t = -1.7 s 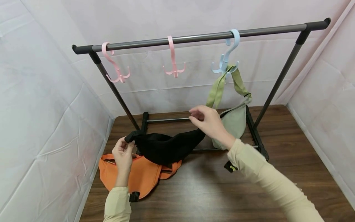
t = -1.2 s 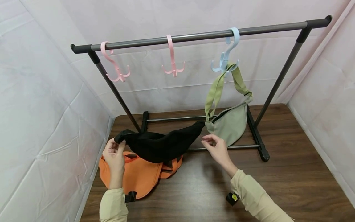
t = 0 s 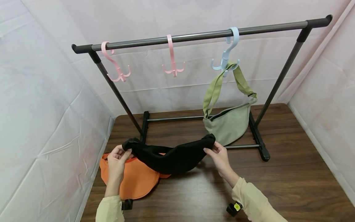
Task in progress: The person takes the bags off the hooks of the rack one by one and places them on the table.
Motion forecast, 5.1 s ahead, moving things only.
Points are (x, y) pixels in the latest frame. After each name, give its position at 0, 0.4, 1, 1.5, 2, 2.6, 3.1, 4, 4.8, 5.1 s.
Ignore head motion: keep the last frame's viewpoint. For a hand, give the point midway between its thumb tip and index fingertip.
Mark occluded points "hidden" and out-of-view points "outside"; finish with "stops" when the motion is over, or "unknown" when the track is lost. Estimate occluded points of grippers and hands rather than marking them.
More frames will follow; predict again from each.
black crescent bag: (171, 158) (184, 167) (196, 172) (196, 167) stops
left hand: (130, 147) (144, 150) (160, 149) (161, 145) (160, 144) (159, 144) (159, 144) (167, 125) (200, 105) (211, 100)
right hand: (200, 144) (211, 150) (222, 154) (220, 148) (217, 145) (217, 145) (219, 144) (219, 135) (225, 132) unknown

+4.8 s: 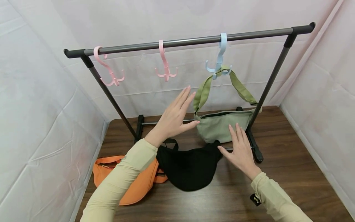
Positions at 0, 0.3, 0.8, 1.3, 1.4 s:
left hand: (193, 108) (203, 103) (211, 88) (220, 73) (222, 69)

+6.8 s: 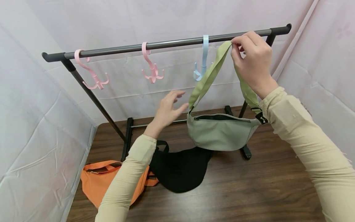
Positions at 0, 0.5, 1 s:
left hand: (183, 99) (183, 122) (186, 126)
right hand: (229, 45) (231, 44) (237, 48)

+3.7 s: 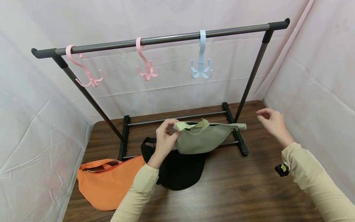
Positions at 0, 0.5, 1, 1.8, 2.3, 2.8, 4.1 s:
light green crescent bag: (204, 139) (204, 131) (202, 132) (225, 141) (243, 150) (252, 158) (249, 156)
left hand: (177, 126) (171, 118) (169, 118) (186, 131) (201, 142) (212, 149) (212, 149)
right hand: (251, 114) (232, 133) (223, 126) (250, 137) (271, 145) (280, 149) (272, 144)

